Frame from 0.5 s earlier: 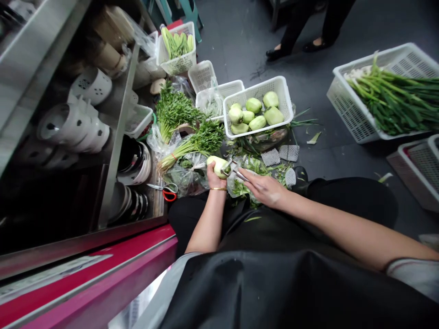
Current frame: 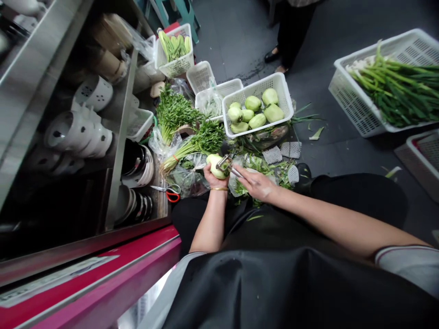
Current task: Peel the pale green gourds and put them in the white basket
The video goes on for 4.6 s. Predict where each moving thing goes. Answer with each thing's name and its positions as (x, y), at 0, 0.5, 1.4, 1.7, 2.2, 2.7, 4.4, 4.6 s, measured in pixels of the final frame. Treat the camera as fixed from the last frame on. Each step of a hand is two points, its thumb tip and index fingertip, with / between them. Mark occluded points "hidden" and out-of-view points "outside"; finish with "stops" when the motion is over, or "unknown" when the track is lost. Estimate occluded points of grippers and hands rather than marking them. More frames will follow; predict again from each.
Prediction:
metal vegetable peeler: (230, 166) (248, 187) (290, 146) (284, 154) (280, 157) (277, 157) (273, 162) (272, 159)
peeled pale green gourd: (217, 166) (216, 168) (235, 114) stops
left hand: (209, 163)/(218, 156) (206, 164)/(218, 154) (249, 118)/(247, 119) (257, 174)/(257, 172) (251, 193)/(253, 193) (231, 181)/(230, 176) (239, 179)/(232, 172) unknown
right hand: (245, 183)/(237, 169) (257, 197)/(249, 187) (301, 156)/(293, 146) (296, 162)/(288, 153) (291, 165)/(283, 155) (289, 165)/(280, 154) (284, 170)/(275, 159) (284, 166)/(275, 156)

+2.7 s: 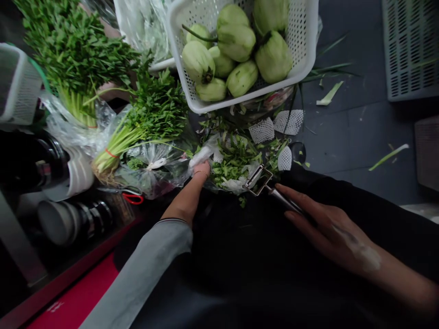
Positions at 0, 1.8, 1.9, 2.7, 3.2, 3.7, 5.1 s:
metal vegetable peeler: (270, 188) (261, 187) (260, 186) (221, 190) (217, 217) (262, 207) (233, 237)
oblong green gourd: hidden hidden hidden (212, 219) (206, 223) (238, 216) (166, 213)
white foam net sleeve: hidden hidden hidden hidden (174, 191) (211, 188) (213, 277)
left hand: (208, 169)/(206, 161) (218, 165)/(209, 155) unknown
right hand: (291, 213)/(277, 184) (279, 211)/(266, 184) (280, 208)/(266, 182) (213, 203)/(220, 192) (217, 234)/(231, 213) (251, 229)/(252, 203) (245, 250)/(232, 230)

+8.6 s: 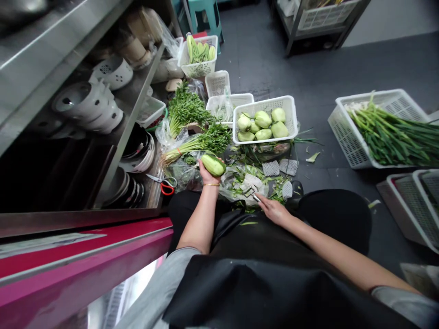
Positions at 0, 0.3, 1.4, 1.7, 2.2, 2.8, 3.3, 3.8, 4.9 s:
metal vegetable peeler: (254, 196) (246, 161) (248, 167) (250, 201) (252, 202) (262, 190) (258, 198) (260, 177) (259, 175)
oblong green gourd: (213, 164) (228, 170) (227, 169) (221, 167) (228, 169) (227, 165) (224, 168) (225, 165) (228, 168)
left hand: (198, 158)/(212, 154) (221, 158)/(232, 162) (215, 154)/(227, 158) (210, 157)/(222, 158) (217, 157)/(228, 160) (217, 158)/(228, 159) (216, 160)/(223, 160) (219, 159)/(226, 157) (221, 160)/(231, 160)
right hand: (258, 198)/(252, 191) (251, 167)/(245, 157) (257, 182)/(249, 173) (256, 198)/(247, 190) (254, 195)/(245, 187) (265, 198)/(257, 191) (259, 199)/(252, 189) (265, 184)/(257, 175) (268, 181)/(260, 174)

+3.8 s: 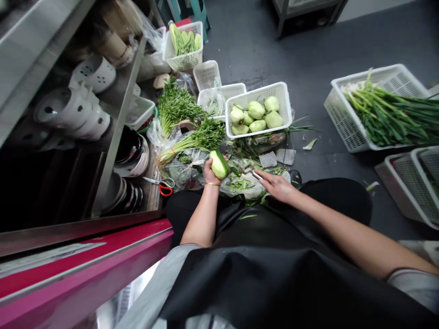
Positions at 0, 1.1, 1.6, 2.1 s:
metal vegetable peeler: (254, 174) (253, 171) (255, 179) (248, 159)
oblong green gourd: (219, 164) (222, 167) (226, 165) (228, 169)
left hand: (211, 159)/(219, 156) (214, 160)/(224, 158) (220, 160)/(221, 154) (221, 162)/(226, 155)
right hand: (259, 180)/(251, 172) (261, 177)/(253, 171) (260, 185)/(252, 178) (256, 169)/(248, 161)

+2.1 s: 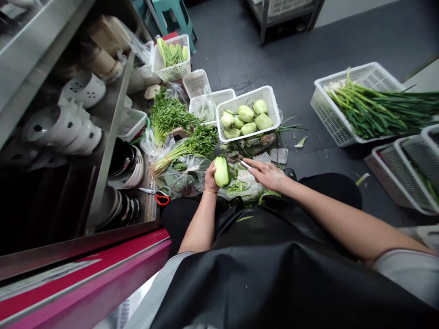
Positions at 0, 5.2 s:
metal vegetable peeler: (240, 161) (259, 177)
right hand: (248, 170)/(241, 162) (267, 182)/(260, 174)

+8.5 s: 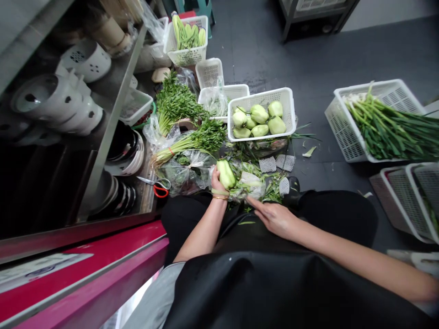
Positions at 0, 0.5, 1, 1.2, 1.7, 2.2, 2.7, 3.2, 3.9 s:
metal vegetable peeler: (247, 199) (249, 204) (253, 195) (237, 161) (237, 160) (243, 165) (248, 178) (232, 182) (254, 201)
oblong green gourd: hidden hidden (219, 170) (226, 174) (228, 177) (231, 177) (225, 175) (220, 174) (225, 175)
right hand: (256, 209)/(245, 196) (260, 211)/(250, 198) (260, 202)/(250, 191) (247, 173)/(239, 161) (249, 172)/(241, 159) (251, 172)/(244, 161) (256, 194)/(247, 180) (252, 199)/(240, 187) (263, 204)/(252, 193)

